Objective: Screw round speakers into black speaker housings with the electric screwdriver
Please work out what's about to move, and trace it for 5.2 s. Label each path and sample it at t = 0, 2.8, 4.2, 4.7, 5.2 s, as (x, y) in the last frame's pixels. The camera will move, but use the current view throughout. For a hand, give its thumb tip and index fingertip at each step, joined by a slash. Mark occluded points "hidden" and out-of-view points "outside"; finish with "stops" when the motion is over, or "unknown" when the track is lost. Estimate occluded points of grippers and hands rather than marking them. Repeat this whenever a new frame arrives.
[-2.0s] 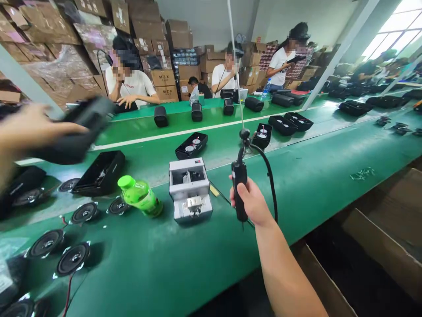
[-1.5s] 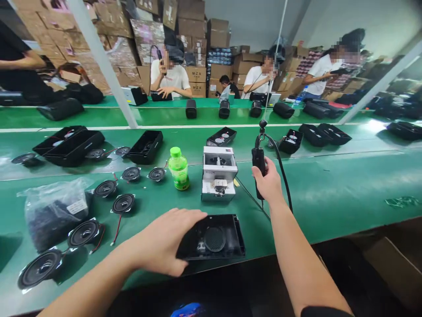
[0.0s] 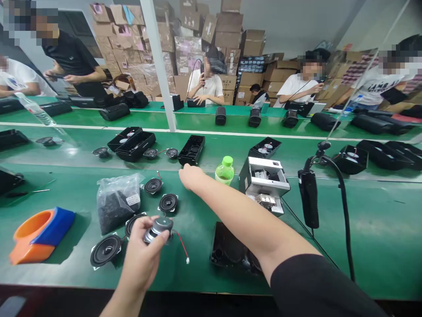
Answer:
right hand: (160, 170)/(164, 163) (271, 267)/(256, 257) (271, 256)/(262, 253) (270, 259)/(259, 252) (268, 257)/(259, 251)

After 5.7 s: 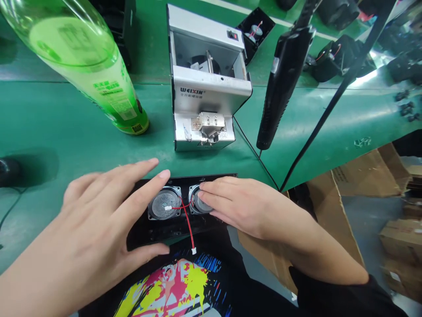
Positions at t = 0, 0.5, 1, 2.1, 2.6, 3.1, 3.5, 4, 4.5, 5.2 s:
black electric screwdriver: (280, 88) (280, 88) (280, 88) (313, 87) hidden hidden hidden hidden hidden hidden
black speaker housing: (183, 208) (183, 208) (183, 208) (183, 208) (183, 208) (183, 208) (172, 193) (172, 195) stops
round speaker with red wire: (201, 199) (203, 199) (201, 189) stops
left hand: (164, 232)/(165, 176) (161, 234)/(163, 192) (159, 215)/(168, 188) unknown
right hand: (209, 206)/(198, 199) (207, 210)/(200, 198) (215, 235)/(210, 190) (298, 90)/(282, 78) unknown

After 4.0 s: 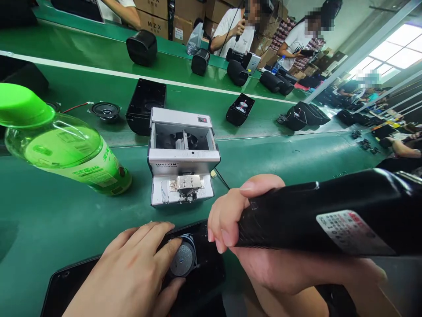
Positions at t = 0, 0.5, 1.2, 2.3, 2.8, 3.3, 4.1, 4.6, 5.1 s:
black speaker housing: (138, 277) (137, 281) (140, 275) (141, 276) (136, 281) (136, 284) (136, 282) (142, 269) (149, 275)
left hand: (165, 263)/(179, 248) (167, 262)/(181, 249) (165, 263)/(181, 247) (166, 265)/(182, 241) (166, 264)/(178, 248) (167, 264)/(177, 250) (191, 266)/(186, 279) (198, 271)/(191, 280) (197, 267)/(184, 281)

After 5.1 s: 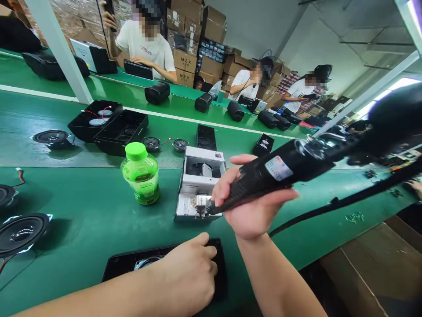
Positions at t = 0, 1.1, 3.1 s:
black electric screwdriver: (270, 174) (318, 294) (289, 289)
black speaker housing: (165, 277) (160, 275) (157, 290)
left hand: (202, 286)/(191, 292) (182, 271)/(193, 263) (188, 307)/(191, 277)
right hand: (311, 189)/(229, 164) (358, 303)/(281, 255) outside/(276, 244)

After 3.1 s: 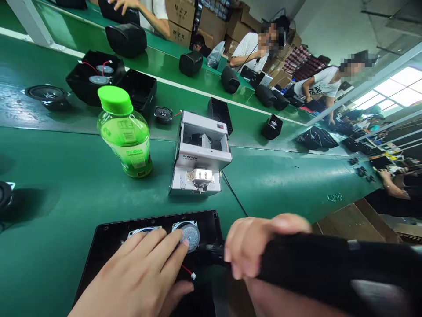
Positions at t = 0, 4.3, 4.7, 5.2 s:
black electric screwdriver: (323, 269) (195, 313) outside outside
black speaker housing: (152, 260) (168, 245) (170, 248) (169, 250)
left hand: (185, 274)/(186, 247) (146, 247)/(156, 236) (146, 248)/(157, 236) (130, 260)/(153, 236)

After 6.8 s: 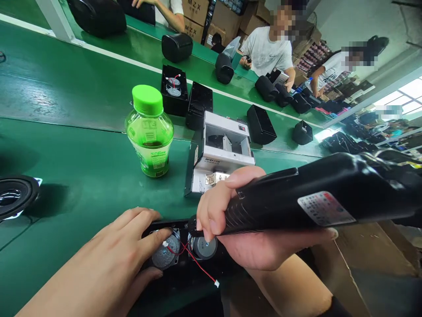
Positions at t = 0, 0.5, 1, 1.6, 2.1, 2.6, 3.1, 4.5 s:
black electric screwdriver: (297, 197) (277, 200) (281, 196) (280, 200) (285, 196) (285, 201) (268, 233) (395, 156)
black speaker housing: (183, 254) (184, 254) (185, 252) (181, 253) (182, 254) (182, 253) (182, 248) (184, 245)

